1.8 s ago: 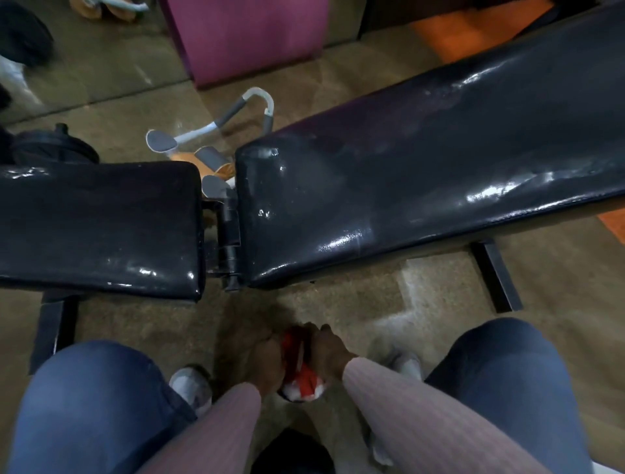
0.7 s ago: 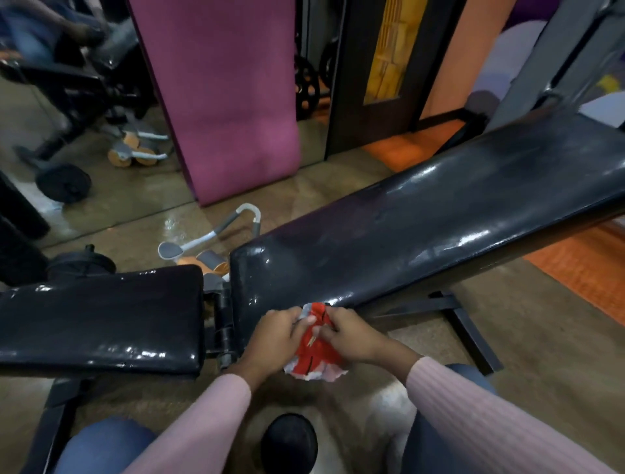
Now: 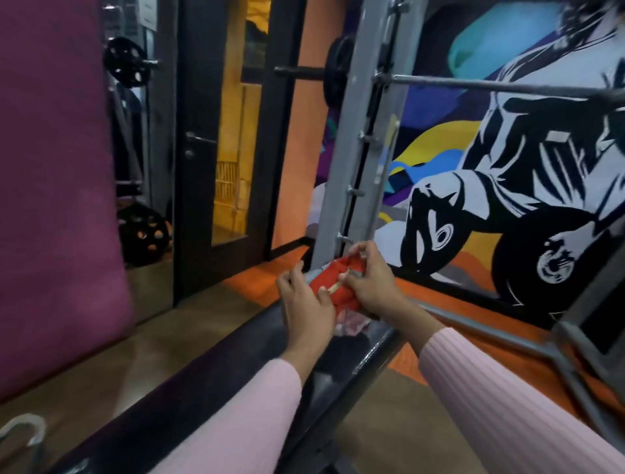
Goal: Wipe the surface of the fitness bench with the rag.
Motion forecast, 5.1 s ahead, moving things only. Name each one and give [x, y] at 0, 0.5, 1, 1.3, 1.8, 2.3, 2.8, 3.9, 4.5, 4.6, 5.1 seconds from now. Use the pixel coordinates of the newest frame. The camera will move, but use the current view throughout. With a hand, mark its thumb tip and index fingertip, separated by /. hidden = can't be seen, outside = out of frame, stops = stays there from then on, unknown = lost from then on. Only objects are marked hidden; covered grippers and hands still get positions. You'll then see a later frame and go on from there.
red and white rag: [339, 290] [366, 313] [366, 311] [368, 305] [366, 308] [363, 304] [357, 311] [367, 314] [357, 299] [352, 308] [346, 318]
left hand: [318, 288]/[303, 261] [350, 353]/[326, 336] [341, 341]/[330, 325] [341, 343]/[328, 329] [340, 345]/[328, 318] [340, 347]/[328, 320] [339, 345]/[329, 321] [321, 351]/[324, 331] stops
right hand: [344, 273]/[348, 256] [374, 312]/[369, 299] [357, 318]/[352, 294] [363, 304]/[360, 285] [356, 311]/[356, 289] [352, 309]/[352, 287] [347, 316]/[346, 292] [366, 315]/[359, 294] [354, 297]/[355, 280] [343, 313]/[340, 290] [341, 323]/[335, 298]

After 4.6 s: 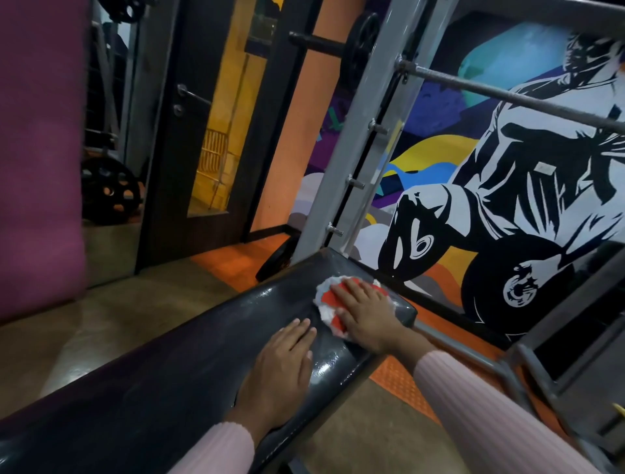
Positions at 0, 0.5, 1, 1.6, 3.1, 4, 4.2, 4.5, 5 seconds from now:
red and white rag: [347, 304] [341, 314] [345, 312] [346, 292] [322, 272] [316, 268] [310, 282] [310, 271] [304, 278]
left hand: [310, 349]/[314, 324] [310, 349]/[315, 325] [307, 348]/[314, 325] [278, 339]/[285, 326] [280, 334]/[283, 317] [271, 336]/[261, 300] stops
right hand: [338, 308]/[335, 282] [335, 319]/[329, 290] [342, 314]/[329, 289] [342, 289]/[339, 272] [317, 267]/[318, 254] [309, 262]/[312, 251] [305, 277]/[300, 261] [304, 266]/[306, 255] [296, 274]/[294, 262]

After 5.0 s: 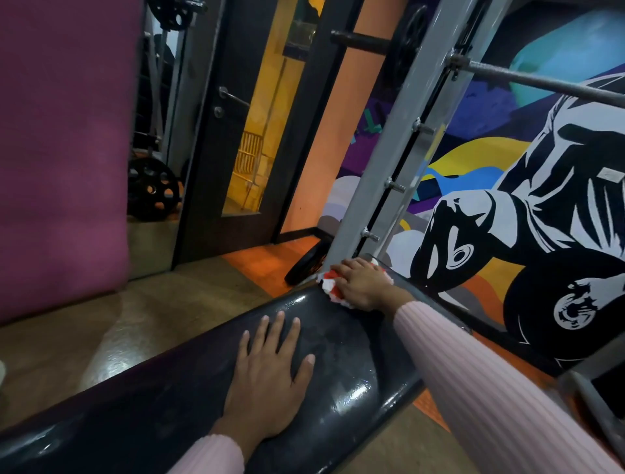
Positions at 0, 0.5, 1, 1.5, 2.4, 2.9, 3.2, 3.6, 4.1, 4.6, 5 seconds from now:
red and white rag: [342, 285] [346, 294] [366, 298] [361, 299] [322, 303] [318, 306] [307, 334] [299, 331] [299, 330] [323, 332] [326, 348]
left hand: [309, 353]/[295, 310] [312, 355]/[294, 312] [309, 356]/[295, 311] [301, 351]/[287, 313] [259, 378]/[263, 348] stops
right hand: [334, 282]/[331, 268] [339, 285]/[335, 271] [360, 293]/[350, 279] [358, 294]/[344, 284] [319, 296]/[305, 285] [310, 299]/[300, 282] [299, 329]/[280, 314] [293, 323]/[275, 306] [292, 325]/[277, 308] [316, 326]/[299, 305] [321, 339]/[302, 319]

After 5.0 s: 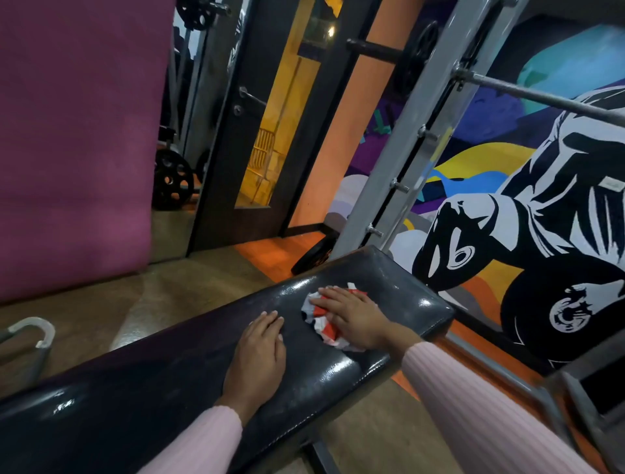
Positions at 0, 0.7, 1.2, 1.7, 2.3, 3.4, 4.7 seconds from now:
red and white rag: [333, 317] [324, 329] [342, 340] [352, 344] [369, 329] [320, 360] [318, 339]
left hand: [279, 331]/[282, 310] [267, 380]/[270, 358] [254, 385]/[270, 350] [260, 412]/[259, 371] [254, 427]/[253, 381] [252, 428]/[251, 381] [252, 428]/[249, 389]
right hand: [330, 310]/[314, 294] [322, 335]/[316, 317] [346, 347]/[331, 328] [351, 353]/[340, 323] [360, 329]/[355, 305] [315, 375]/[307, 339] [307, 345]/[302, 319]

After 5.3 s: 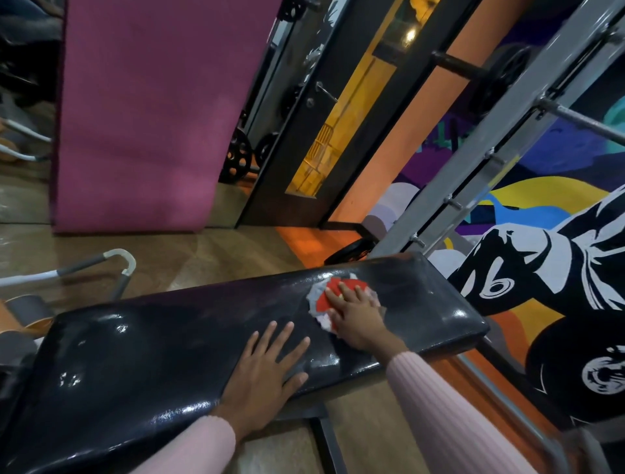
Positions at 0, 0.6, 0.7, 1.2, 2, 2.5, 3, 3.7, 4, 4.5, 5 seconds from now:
red and white rag: [339, 301] [330, 314] [337, 311] [339, 300] [313, 308] [306, 314] [309, 313] [300, 285] [302, 303] [304, 295] [299, 294]
left hand: [304, 371]/[302, 342] [304, 373]/[302, 343] [303, 372]/[301, 345] [302, 371]/[301, 346] [282, 359]/[290, 342] [260, 367]/[270, 342] [247, 365]/[256, 341] stops
right hand: [331, 309]/[327, 286] [328, 324]/[317, 299] [338, 315]/[329, 293] [338, 304]/[330, 283] [311, 316]/[301, 295] [302, 320]/[294, 300] [308, 319]/[298, 298] [290, 289]/[286, 271] [300, 307]/[292, 287] [304, 299]/[295, 278] [298, 297]/[291, 279]

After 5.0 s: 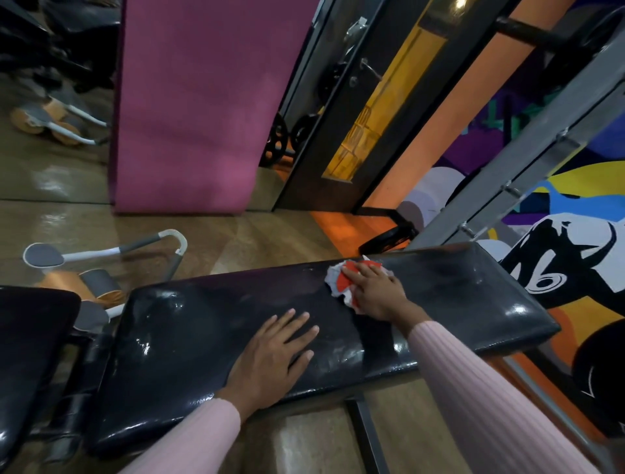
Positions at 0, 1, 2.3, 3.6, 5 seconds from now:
red and white rag: [353, 281] [354, 290] [356, 333] [338, 358] [301, 364]
left hand: [309, 349]/[316, 325] [309, 350]/[310, 327] [233, 356]/[234, 333] stops
right hand: [353, 285]/[344, 266] [344, 293]/[336, 272] [357, 336]/[347, 308] [340, 394]/[325, 338] [306, 408]/[285, 350]

